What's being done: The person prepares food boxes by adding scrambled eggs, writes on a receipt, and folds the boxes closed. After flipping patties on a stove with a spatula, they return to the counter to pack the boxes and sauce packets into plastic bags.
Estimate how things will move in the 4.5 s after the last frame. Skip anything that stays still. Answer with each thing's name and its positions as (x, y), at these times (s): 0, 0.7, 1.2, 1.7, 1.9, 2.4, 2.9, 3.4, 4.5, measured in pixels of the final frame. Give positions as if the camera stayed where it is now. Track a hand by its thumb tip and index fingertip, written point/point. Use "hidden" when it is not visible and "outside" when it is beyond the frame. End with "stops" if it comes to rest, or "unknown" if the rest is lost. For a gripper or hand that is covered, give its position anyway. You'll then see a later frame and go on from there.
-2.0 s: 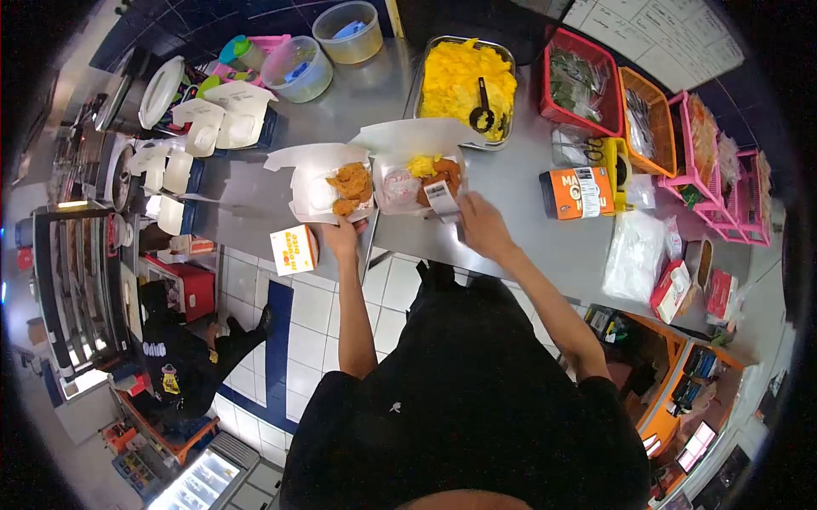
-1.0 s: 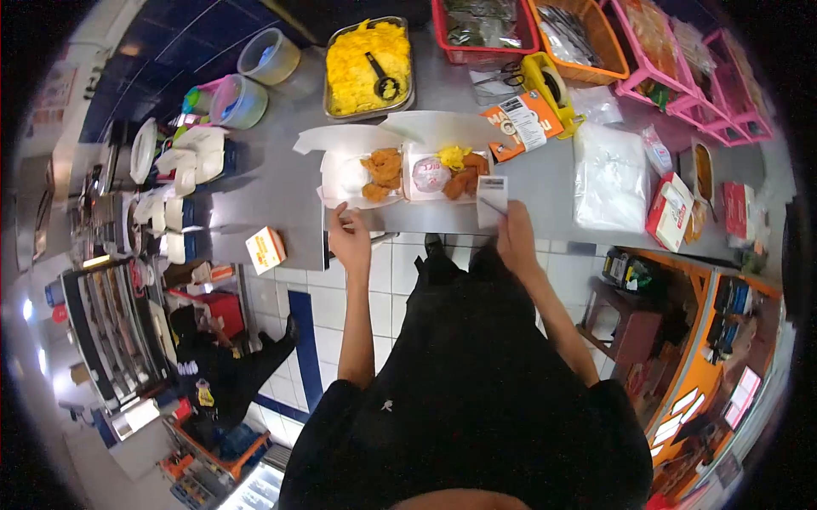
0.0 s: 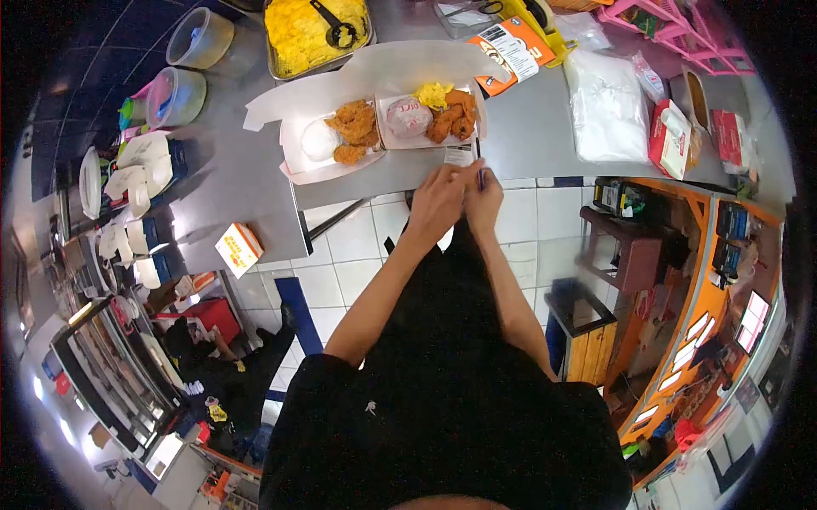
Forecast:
white paper receipt: (458, 158) (473, 166) (489, 152) (490, 152) (490, 150) (489, 150) (489, 149) (490, 148) (500, 138)
dark pen: (480, 166) (431, 214) (468, 183) (462, 180) (469, 182) (472, 183) (468, 187) (472, 188) (477, 184)
left hand: (460, 185)/(473, 164) (436, 182)/(439, 176) (479, 174)/(476, 172) (475, 171)/(472, 170) (476, 173)/(474, 172) (479, 172)/(476, 173) (473, 173)/(470, 173) (480, 176)/(475, 177) (487, 171)/(483, 172)
right hand: (470, 171)/(472, 181) (485, 175)/(477, 160) (490, 176)/(491, 152) stops

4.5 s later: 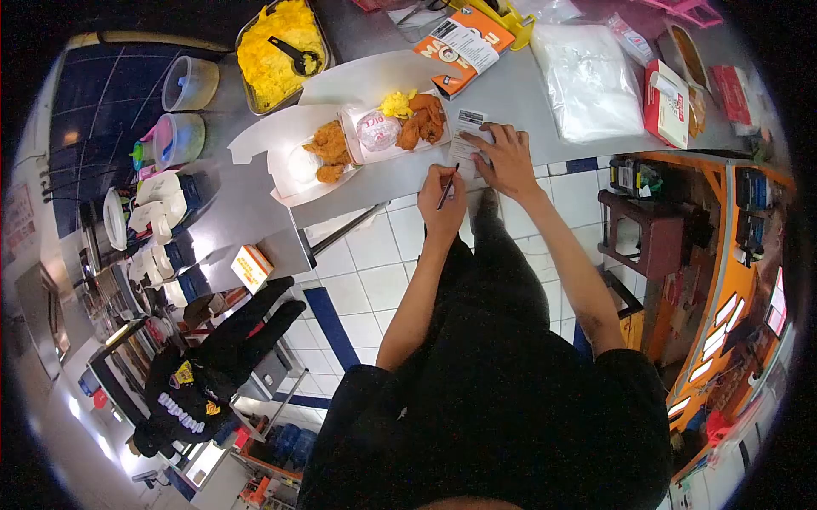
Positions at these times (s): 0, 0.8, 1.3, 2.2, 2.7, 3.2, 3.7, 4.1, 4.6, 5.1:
white paper receipt: (467, 135) (467, 137) (468, 138) (467, 138) (466, 137) (466, 137) (462, 145) (475, 118) (508, 121) (532, 184)
dark pen: (448, 186) (446, 186) (449, 185) (452, 188) (444, 189) (451, 193) (379, 215) hidden hidden hidden
small white and orange burger box: (251, 266) (251, 266) (251, 266) (251, 266) (251, 266) (251, 266) (251, 266) (251, 266) (248, 268) (479, 146)
left hand: (456, 172)/(452, 174) (452, 172)/(448, 172) (455, 169)/(451, 170) (456, 177)/(452, 176) (451, 175)/(447, 177) (458, 177)/(453, 178) (381, 197)/(378, 193) (267, 204)/(270, 213) (250, 255)/(233, 270) (486, 180)/(471, 117)
right hand: (479, 157)/(466, 135) (473, 159)/(467, 137) (471, 161)/(467, 136) (469, 160)/(467, 135) (468, 160)/(468, 135) (468, 160)/(468, 135) (469, 154)/(469, 129) (482, 129)/(489, 98) (512, 126)/(541, 86) (529, 159)/(537, 137)

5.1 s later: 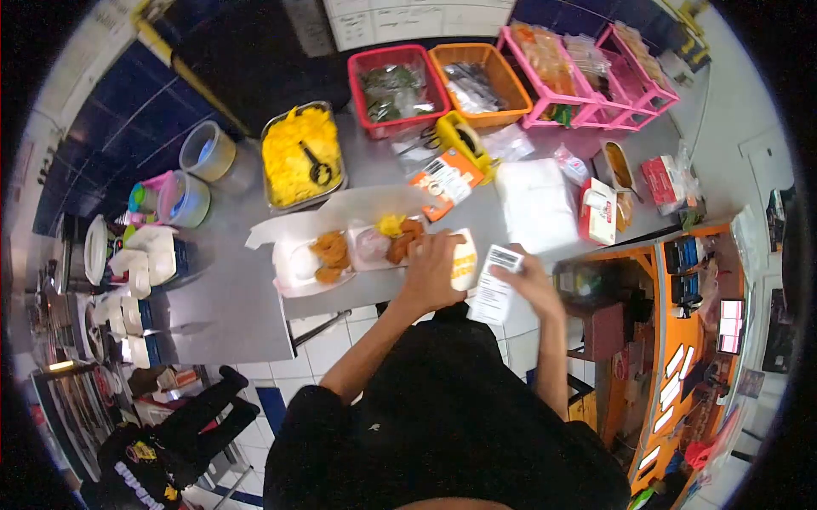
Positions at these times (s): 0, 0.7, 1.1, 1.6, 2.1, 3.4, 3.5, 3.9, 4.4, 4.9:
white paper receipt: (495, 284) (531, 244) (543, 223) (572, 210) (577, 216) (577, 213) (580, 211) (581, 215) (580, 179) (564, 166)
small white and orange burger box: (458, 260) (519, 237) (536, 220) (563, 207) (568, 216) (567, 213) (571, 211) (573, 216) (572, 178) (554, 161)
left hand: (463, 284)/(457, 239) (529, 242)/(507, 204) (541, 226)/(516, 189) (567, 199)/(558, 176) (491, 159)/(484, 163) (566, 182)/(562, 182) (569, 185)/(564, 185) (557, 181)/(553, 180) (491, 155)/(492, 161) (513, 185)/(512, 187)
right hand: (494, 267)/(499, 253) (525, 224)/(530, 220) (547, 202)/(548, 200) (574, 192)/(570, 190) (577, 198)/(576, 192) (574, 192)/(575, 184) (578, 193)/(579, 184) (581, 196)/(581, 190) (588, 162)/(584, 163) (571, 150)/(559, 150)

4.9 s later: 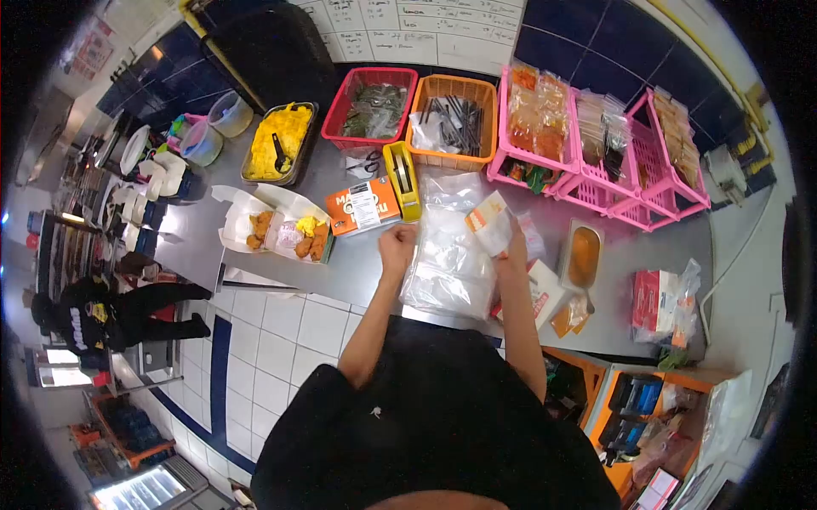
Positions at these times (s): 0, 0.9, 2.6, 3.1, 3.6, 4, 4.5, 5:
small white and orange burger box: (492, 223) (457, 277) hidden hidden hidden hidden hidden hidden
left hand: (416, 230)/(417, 232) (459, 307)/(429, 307) unknown
right hand: (512, 217)/(502, 213) (484, 260)/(465, 261) unknown

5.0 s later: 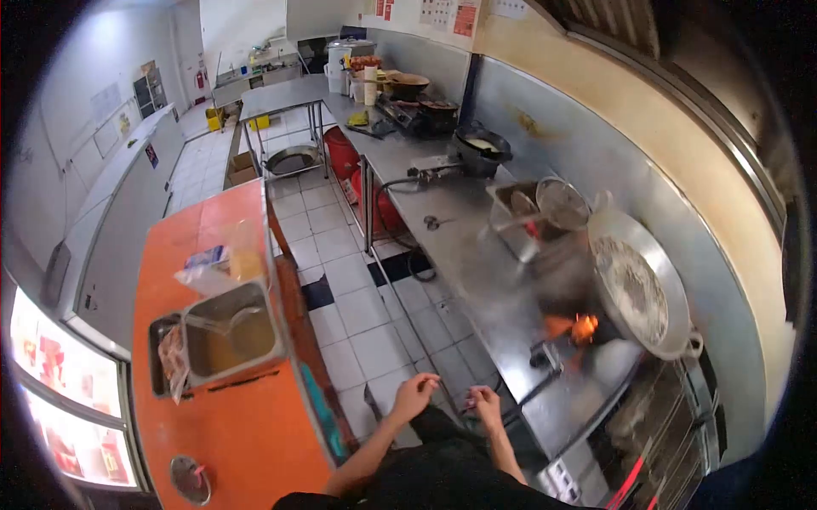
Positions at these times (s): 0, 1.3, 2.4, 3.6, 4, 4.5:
red spatula: hidden (394, 56) (422, 84) (443, 77) (431, 71) (427, 79)
square grill pan with wooden handle: (438, 111) (412, 68) (407, 55) (412, 54) stops
round brown patty: hidden (438, 97) (438, 97) (436, 78) (421, 64) (420, 62)
left hand: (431, 382)/(435, 379) (375, 71)/(376, 72) (420, 88)/(422, 89) (439, 75)/(442, 76) (427, 71)/(431, 72) (422, 83)/(424, 84)
right hand: (473, 388)/(468, 390) (411, 99)/(407, 103) stops

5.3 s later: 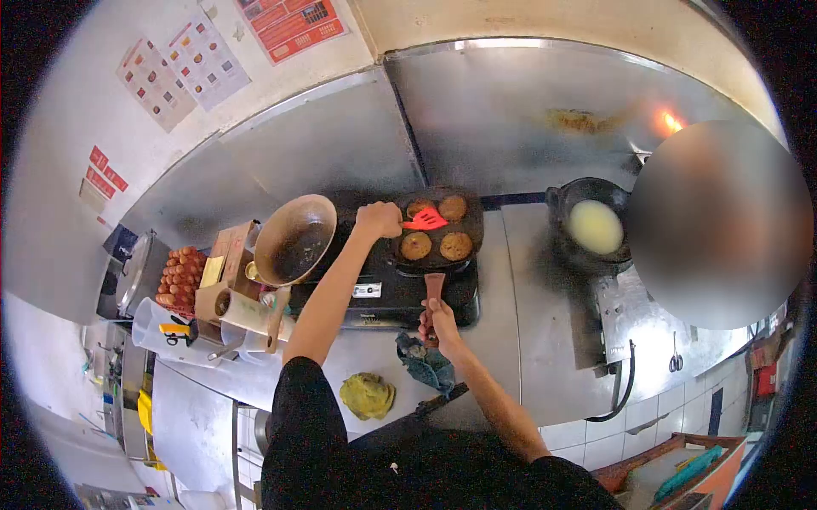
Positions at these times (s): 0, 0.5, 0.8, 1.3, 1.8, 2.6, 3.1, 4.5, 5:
red spatula: (416, 222) (442, 215) (442, 216) (463, 159) (422, 207) (439, 207) (406, 234) (437, 249) (427, 232)
round brown patty: (452, 207) (469, 195) (476, 196) (475, 197) (439, 207) (454, 199) stops
round brown patty: (416, 245) (416, 245) (416, 245) (416, 245) (416, 245) (416, 245) (426, 221) (420, 233) (420, 233)
left hand: (394, 228)/(396, 224) (418, 227)/(420, 220) (416, 226)/(419, 218) (441, 152)/(442, 151) (391, 203)/(397, 204) (406, 224)/(410, 213) (386, 243)/(378, 241) (409, 256)/(415, 248) (391, 262)/(394, 245)

